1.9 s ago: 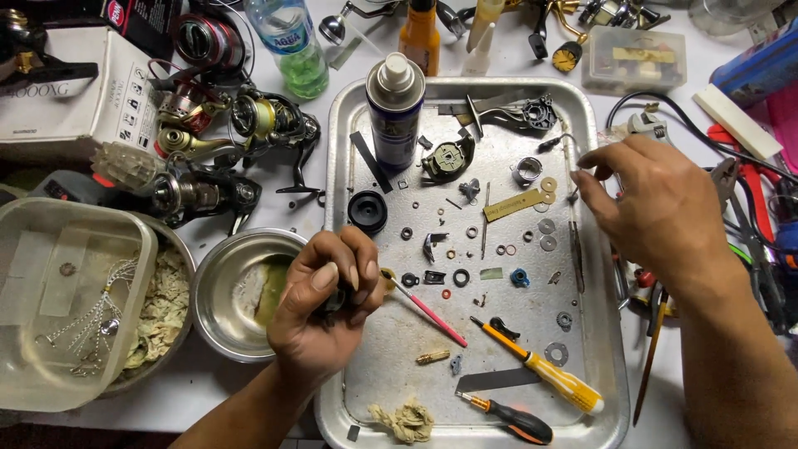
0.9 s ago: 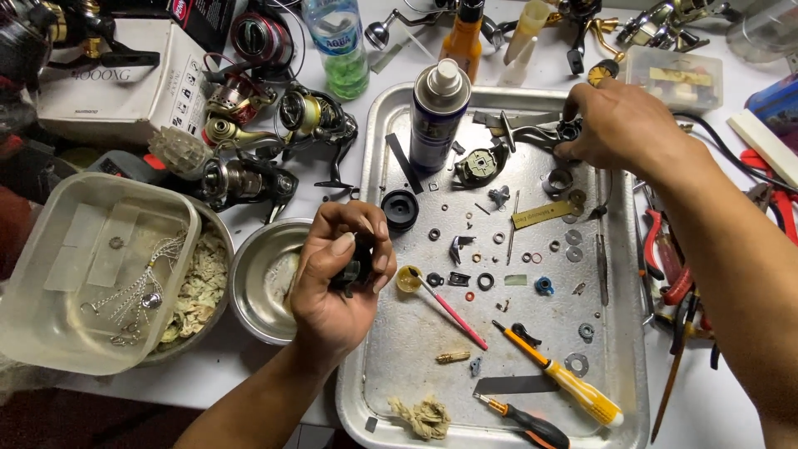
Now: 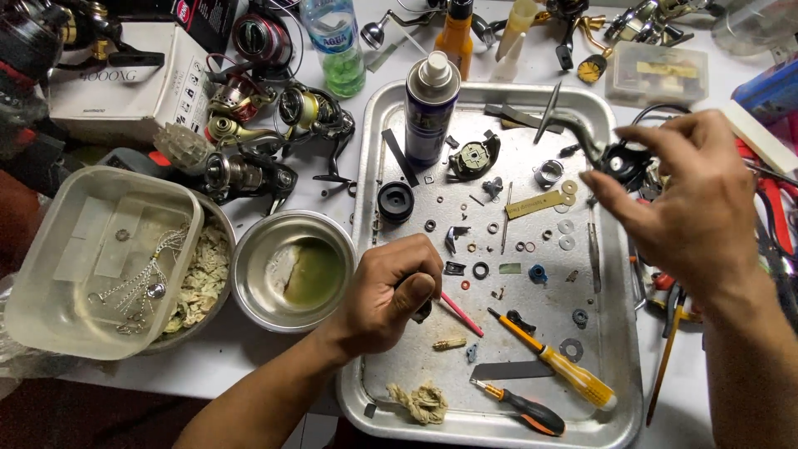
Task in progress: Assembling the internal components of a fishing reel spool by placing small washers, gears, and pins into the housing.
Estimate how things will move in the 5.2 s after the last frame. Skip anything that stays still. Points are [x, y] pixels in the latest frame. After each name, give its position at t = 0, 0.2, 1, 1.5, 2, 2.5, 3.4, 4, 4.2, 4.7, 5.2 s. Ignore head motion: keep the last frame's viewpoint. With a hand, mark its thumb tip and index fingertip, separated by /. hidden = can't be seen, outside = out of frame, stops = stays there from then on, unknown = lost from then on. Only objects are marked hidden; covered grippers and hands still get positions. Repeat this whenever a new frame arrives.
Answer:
black reel body with metal foot: [606, 155] [564, 210] [570, 265] [545, 384] [539, 377] stops
larger steel ball bearing: [480, 271] [480, 271] [480, 271] [480, 271] [480, 271] [480, 271] [482, 270] [493, 274] [511, 287] [531, 297] [515, 298]
left hand: [425, 281]/[429, 301] [445, 270]/[440, 292] [445, 371]/[431, 327] [444, 367]/[433, 324] [452, 319]/[442, 314] [459, 321]/[442, 306] [461, 324]/[441, 305] [477, 301]/[467, 285] [499, 310]/[500, 285] [522, 309]/[525, 299] [510, 309]/[506, 300]
right hand: [588, 180]/[628, 131] [549, 233]/[579, 183] [569, 298]/[576, 245] [554, 417]/[549, 357] [508, 238]/[512, 222] [487, 259]/[497, 245] [486, 275]/[489, 264] [497, 286]/[492, 272] [519, 301]/[521, 284] [542, 309]/[530, 285] [532, 308]/[519, 276]

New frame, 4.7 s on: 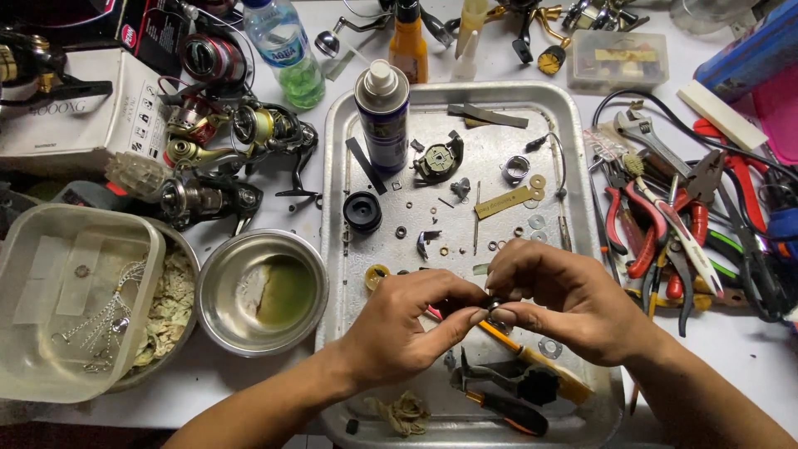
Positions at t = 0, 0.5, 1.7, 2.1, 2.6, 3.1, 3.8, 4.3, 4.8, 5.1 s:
larger steel ball bearing: [490, 303] [478, 304] [469, 298] [466, 297] [459, 302] [438, 286] [437, 285] [443, 290] [451, 301] [468, 322]
left hand: [481, 315]/[485, 305] [472, 316]/[470, 306] [463, 310]/[459, 304] [461, 313]/[457, 297] [459, 314]/[453, 299] [439, 293]/[436, 286] [439, 293]/[438, 285] [443, 299]/[442, 291] [448, 317]/[443, 305] [458, 324]/[458, 314]
right hand: [503, 314]/[490, 290] [495, 313]/[482, 280] [480, 303]/[479, 313] [477, 308]/[471, 305] [471, 313]/[468, 300] [489, 321]/[473, 275] [509, 312]/[490, 277] [504, 324]/[476, 272] [518, 300]/[501, 269] [475, 334]/[464, 314]

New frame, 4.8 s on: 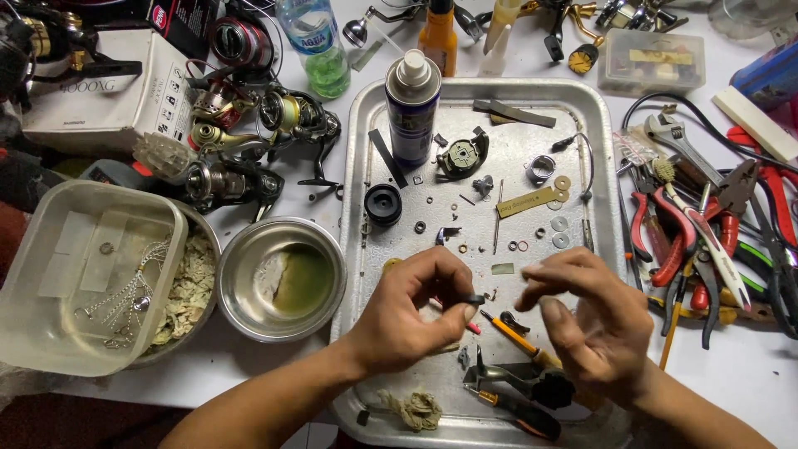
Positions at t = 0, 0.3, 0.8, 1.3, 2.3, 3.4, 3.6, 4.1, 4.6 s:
larger steel ball bearing: [475, 299] [494, 321] [493, 334] [494, 339] [497, 315] [499, 320] [498, 312] [494, 307] [493, 308]
left hand: [471, 315]/[466, 303] [483, 323]/[484, 313] [482, 324]/[483, 310] [480, 330]/[488, 324] [495, 333]/[490, 300] [495, 330]/[491, 312] [490, 323]/[487, 319] [480, 313]/[484, 311] [480, 310]/[488, 312]
right hand: [546, 302]/[528, 270] [500, 334]/[488, 313] [493, 355]/[494, 321] [496, 356]/[496, 326] [518, 307]/[501, 327] [515, 327]/[506, 308] [516, 319]/[511, 320] [511, 307]/[508, 321] [510, 307]/[509, 319]

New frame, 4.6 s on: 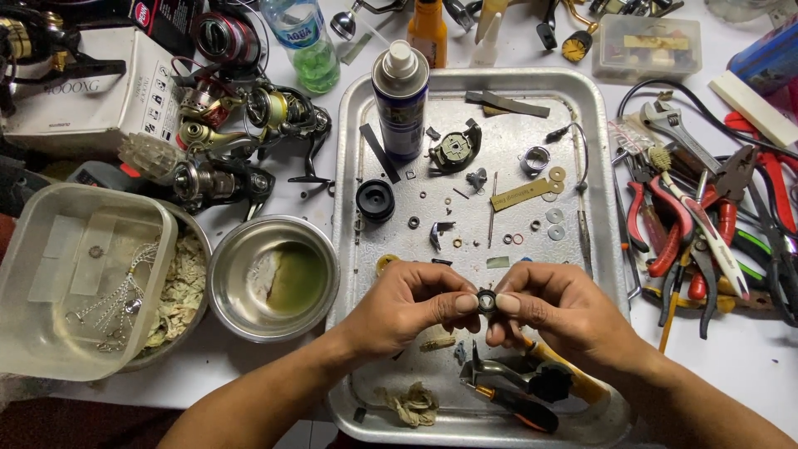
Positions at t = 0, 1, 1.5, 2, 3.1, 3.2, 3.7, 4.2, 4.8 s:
larger steel ball bearing: [486, 302] [518, 217] [514, 221] hidden [514, 220] stops
small steel ball bearing: [413, 222] [413, 222] [413, 222] [411, 219] [481, 291] [470, 303] [453, 308] [438, 286] [438, 280]
left hand: [473, 304]/[481, 306] [487, 344]/[462, 340] [491, 363]/[451, 353] [485, 362]/[454, 355] [463, 316]/[477, 292] [464, 318]/[473, 294] [448, 321]/[448, 290] [435, 295]/[420, 250] [436, 284]/[419, 242]
right hand: [504, 301]/[503, 312] [520, 222]/[538, 223] [510, 235]/[523, 223] [418, 225]/[431, 212] [485, 307]/[476, 268] [476, 313]/[469, 279] [484, 314]/[483, 281] [499, 321]/[464, 283] [490, 316]/[468, 285]

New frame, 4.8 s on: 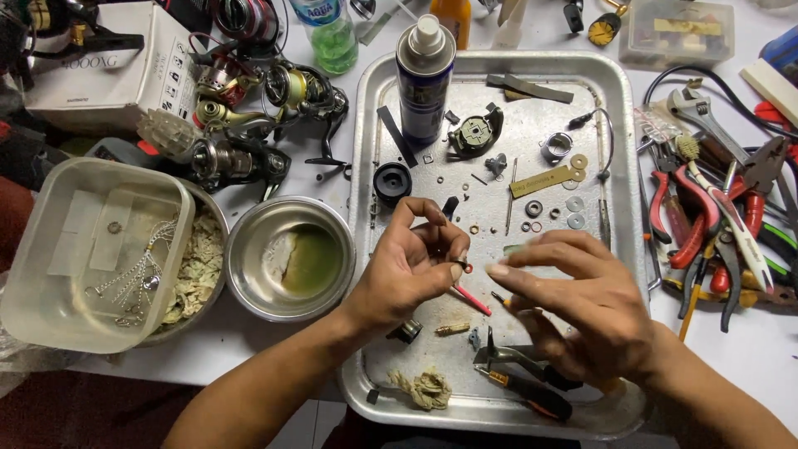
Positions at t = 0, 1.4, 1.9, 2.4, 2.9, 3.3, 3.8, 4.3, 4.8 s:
black reel side housing: [405, 331] [405, 331] [405, 331] [405, 331] [405, 331] [405, 331] [403, 311] [435, 337] [509, 280]
small steel ball bearing: [463, 264] [469, 277] [479, 284] [579, 195] [548, 224] [552, 227] [555, 235] [577, 230] [588, 280]
left hand: [458, 270]/[441, 227] [469, 283]/[454, 238] [481, 285]/[459, 238] [436, 231]/[437, 243] [421, 225]/[425, 234] [452, 258]/[443, 264] [404, 345]/[424, 324] [428, 364]/[455, 318] [489, 279]/[514, 245]
right hand: [514, 302]/[494, 270] [495, 292]/[492, 257] [488, 293]/[487, 273] [578, 200]/[586, 188] [549, 229]/[555, 217] [550, 227]/[554, 221] [554, 228]/[557, 220] [563, 227]/[567, 209] [551, 285]/[560, 269]

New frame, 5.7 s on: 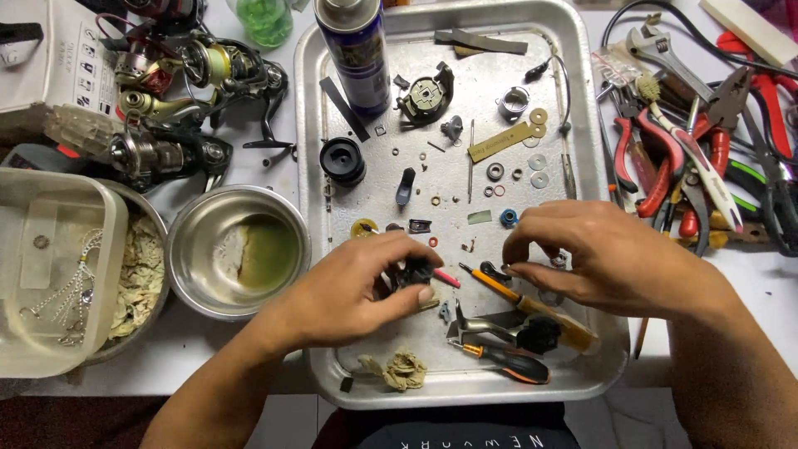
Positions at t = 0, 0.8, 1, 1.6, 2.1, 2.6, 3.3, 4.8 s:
black reel body with metal foot: [517, 329] [517, 329] [525, 334] [472, 224] [469, 228] [472, 234] [475, 234] [468, 229]
black reel side housing: [413, 274] [379, 292] [371, 296] hidden hidden hidden hidden hidden
small steel ball bearing: [507, 268] [531, 303] [537, 313] [495, 226] [476, 220] [471, 225] [476, 225] [525, 269]
left hand: [430, 293]/[437, 269] [446, 330]/[447, 288] [487, 347]/[474, 315] [458, 264]/[436, 267] [459, 271]/[434, 273] [455, 274]/[436, 275] [456, 275]/[435, 271] [447, 272]/[419, 267]
right hand: [524, 277]/[510, 266] [542, 335]/[540, 324] [544, 319]/[547, 310] [499, 232]/[499, 219] [488, 225]/[485, 214] [479, 231]/[489, 219] [487, 238]/[487, 224] [529, 272]/[525, 257]

